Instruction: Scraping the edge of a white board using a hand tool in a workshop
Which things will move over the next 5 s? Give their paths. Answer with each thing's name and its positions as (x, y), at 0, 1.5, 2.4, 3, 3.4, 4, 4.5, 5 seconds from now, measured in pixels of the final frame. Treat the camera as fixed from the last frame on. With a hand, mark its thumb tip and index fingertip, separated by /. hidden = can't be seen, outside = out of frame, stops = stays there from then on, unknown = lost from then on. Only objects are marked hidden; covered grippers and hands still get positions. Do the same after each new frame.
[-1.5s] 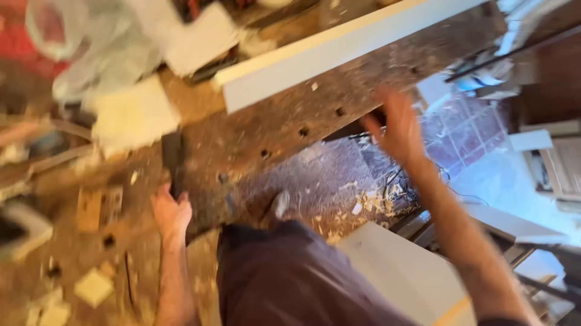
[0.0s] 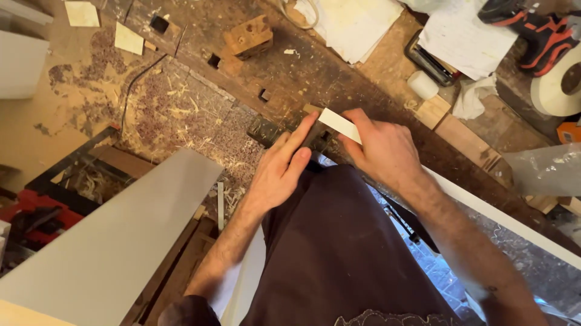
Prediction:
long white board: (454, 193) (438, 162) (429, 120) (450, 143) (425, 181) (512, 201) (478, 211) (466, 210)
large chisel with dark wooden handle: (286, 177) (236, 106) (254, 51) (263, 39) (303, 28) (497, 148) (560, 186) (507, 155)
left hand: (307, 148)/(312, 112) (299, 113)/(317, 109) (317, 93)/(329, 104) (361, 103)/(340, 101) (374, 112)/(354, 110) (551, 197)/(504, 189) (569, 221)/(537, 225) (530, 203)/(490, 181)
right hand: (344, 142)/(347, 118) (356, 154)/(355, 137) (363, 137)/(359, 126) (366, 164)/(388, 126) (462, 222)/(486, 205) (481, 215)/(513, 206) (544, 262)/(566, 243) (528, 262)/(543, 250)

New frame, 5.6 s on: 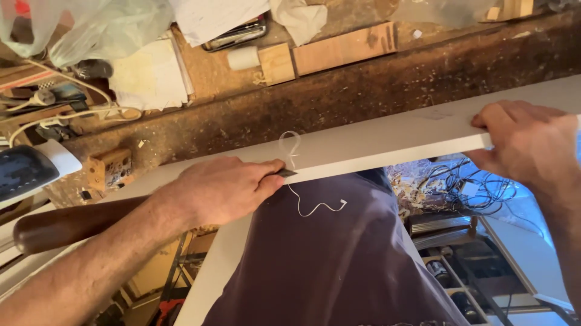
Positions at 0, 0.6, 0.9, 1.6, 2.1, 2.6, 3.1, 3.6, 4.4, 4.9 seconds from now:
long white board: (345, 149) outside outside (547, 118) outside outside outside outside outside outside
large chisel with dark wooden handle: (159, 204) (421, 146) (467, 158) outside outside outside outside outside outside outside
left hand: (281, 176)/(289, 164) (549, 131)/(491, 150) (580, 128)/(512, 132) outside outside outside outside outside outside outside
right hand: (471, 149)/(479, 122) (487, 130)/(519, 116) outside outside outside outside outside outside outside outside

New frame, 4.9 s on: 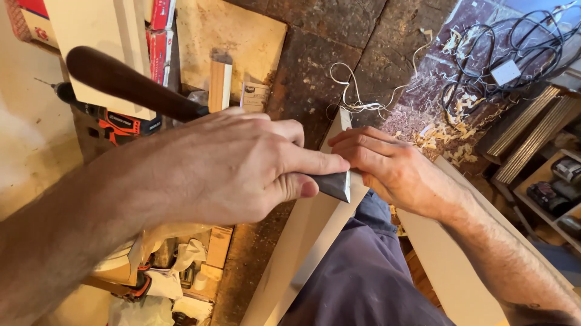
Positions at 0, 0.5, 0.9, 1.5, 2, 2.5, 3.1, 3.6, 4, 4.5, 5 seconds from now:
long white board: (304, 243) (309, 249) (309, 251) (296, 266) (292, 234) (252, 320) outside outside outside outside outside
large chisel with dark wooden handle: (222, 127) (204, 130) (198, 136) (195, 210) outside outside outside outside outside outside outside
left hand: (317, 193)/(350, 164) (334, 191)/(327, 170) (338, 195)/(314, 175) (298, 215)/(304, 147) outside outside outside outside outside outside outside
right hand: (350, 177)/(339, 162) (353, 175)/(338, 156) (355, 162)/(341, 158) (349, 193)/(342, 156) (436, 128)/(429, 111) outside outside outside outside outside outside

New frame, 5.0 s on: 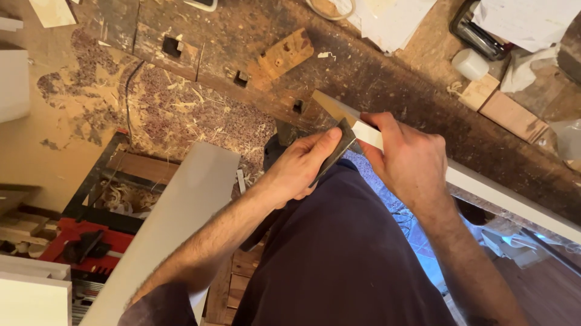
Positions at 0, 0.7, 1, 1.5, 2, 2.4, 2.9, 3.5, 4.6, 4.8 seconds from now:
long white board: (463, 178) (461, 178) (458, 179) (458, 177) (453, 175) (466, 184) (475, 192) (475, 192) (455, 171) (452, 170)
large chisel with dark wooden handle: (300, 186) (252, 131) (268, 124) (259, 110) (246, 95) (226, 116) (221, 180) (293, 311) (261, 187) (277, 192)
left hand: (337, 128)/(340, 159) (321, 146)/(296, 133) (328, 140)/(302, 129) (335, 130)/(314, 122) (326, 121)/(326, 123) (310, 134)/(314, 131) (328, 175)/(321, 188) (416, 269)/(431, 216) (346, 160)/(368, 141) (368, 167)/(375, 144)
right hand: (362, 140)/(372, 123) (348, 152)/(373, 120) (338, 151)/(376, 123) (341, 135)/(380, 131) (343, 141)/(375, 129) (347, 159)/(370, 124) (372, 215)/(386, 190) (412, 240)/(415, 224) (423, 167)/(438, 156) (422, 167)/(439, 158)

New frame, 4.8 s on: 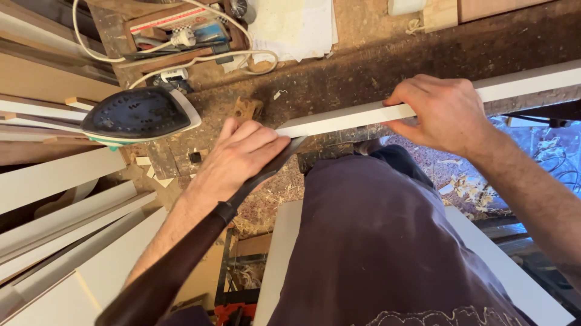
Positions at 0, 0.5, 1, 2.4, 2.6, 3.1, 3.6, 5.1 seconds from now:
long white board: (409, 105) (448, 98) (501, 86) outside outside (579, 74) outside outside
large chisel with dark wooden handle: (225, 210) (278, 201) (341, 196) (514, 163) (536, 161) (565, 158) outside outside
left hand: (285, 158)/(289, 138) (334, 144)/(334, 131) (392, 131)/(392, 123) (575, 111)/(561, 91) outside outside outside outside
right hand: (389, 119)/(395, 103) (392, 122)/(399, 103) (403, 129)/(406, 105) (554, 97)/(573, 68) (577, 93)/outside outside outside outside

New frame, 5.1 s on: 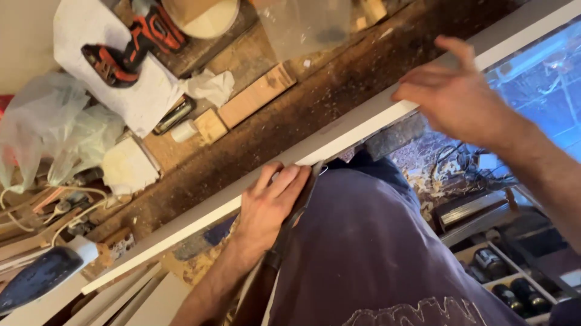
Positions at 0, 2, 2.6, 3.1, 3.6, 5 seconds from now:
long white board: (327, 145) (519, 55) outside outside outside (519, 57)
large chisel with dark wooden handle: (274, 255) (454, 177) (576, 130) outside outside (444, 154)
left hand: (308, 198)/(306, 168) (474, 105)/(478, 87) outside outside outside (503, 77)/(477, 77)
right hand: (413, 103)/(396, 105) outside outside outside outside (400, 131)/(393, 126)

